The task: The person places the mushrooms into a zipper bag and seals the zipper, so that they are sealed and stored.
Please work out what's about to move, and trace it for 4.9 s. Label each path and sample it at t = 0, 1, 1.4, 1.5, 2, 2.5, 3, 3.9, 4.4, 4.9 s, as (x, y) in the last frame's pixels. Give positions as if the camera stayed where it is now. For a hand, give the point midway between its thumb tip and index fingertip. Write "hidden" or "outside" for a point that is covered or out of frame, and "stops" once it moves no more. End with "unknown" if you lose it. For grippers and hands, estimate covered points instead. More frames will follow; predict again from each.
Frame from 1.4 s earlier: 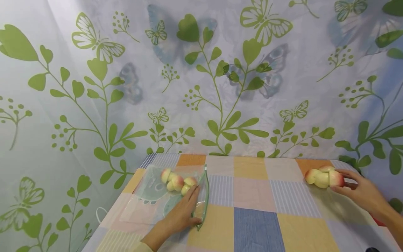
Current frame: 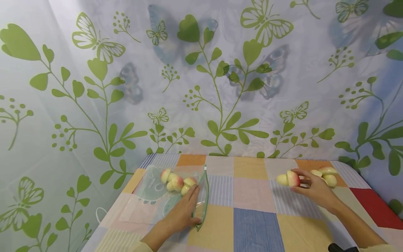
yellow toy mushroom with red-tipped cap: (288, 179) (269, 179) (259, 179) (255, 180) (238, 182) (223, 184) (208, 187) (198, 188) (194, 187) (188, 188)
right hand: (295, 180) (275, 179) (265, 180) (262, 180) (244, 183) (228, 184) (212, 187) (203, 190) (201, 190) (198, 190)

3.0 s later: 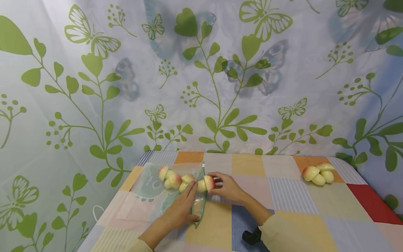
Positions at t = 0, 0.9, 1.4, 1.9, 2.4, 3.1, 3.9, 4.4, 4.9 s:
yellow toy mushroom with red-tipped cap: (206, 184) (196, 185) (193, 184) (186, 186) (179, 188) stops
right hand: (210, 185) (201, 187) (199, 187) (196, 187) (197, 188) (206, 186) (221, 185) (232, 182) (244, 180)

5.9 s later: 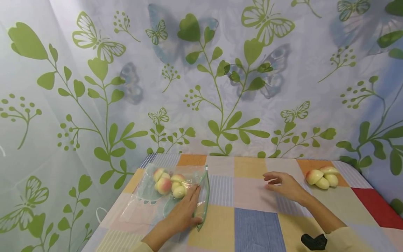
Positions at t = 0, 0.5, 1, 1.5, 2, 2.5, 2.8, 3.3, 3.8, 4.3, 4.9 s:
right hand: (267, 181) (281, 179) (297, 176) (321, 173) (339, 176) (342, 177) (342, 178) (340, 179) (341, 178) (346, 178) (349, 173)

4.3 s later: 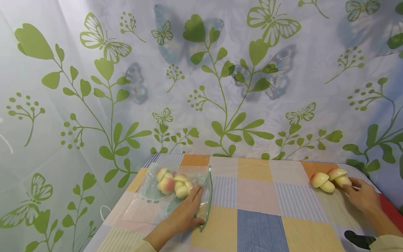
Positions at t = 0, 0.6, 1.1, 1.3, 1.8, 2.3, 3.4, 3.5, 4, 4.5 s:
yellow toy mushroom with red-tipped cap: (340, 177) (342, 173) (338, 166) (333, 165) (320, 165) (311, 169) (277, 178) (273, 180) (256, 182) (239, 184)
right hand: (353, 182) (357, 177) (351, 172) (345, 172) (331, 171) (321, 173) (287, 182) (283, 183) (265, 185) (248, 187)

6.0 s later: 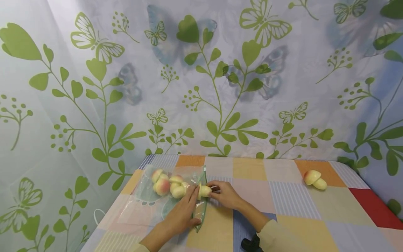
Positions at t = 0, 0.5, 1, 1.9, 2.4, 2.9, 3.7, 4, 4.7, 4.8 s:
yellow toy mushroom with red-tipped cap: (201, 190) (197, 190) (191, 188) (182, 190) stops
right hand: (209, 191) (204, 190) (201, 189) (204, 187) (209, 187) (214, 188) (227, 188) (232, 188) (244, 187) (246, 187)

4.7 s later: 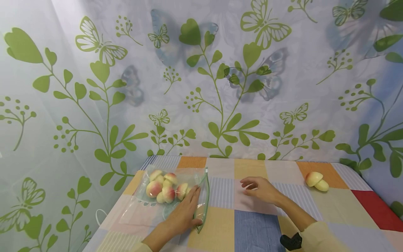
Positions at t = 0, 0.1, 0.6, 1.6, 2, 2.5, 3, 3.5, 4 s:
right hand: (245, 188) (247, 188) (262, 186) (282, 184) (293, 182) (313, 177) (331, 177) (335, 182) (329, 185)

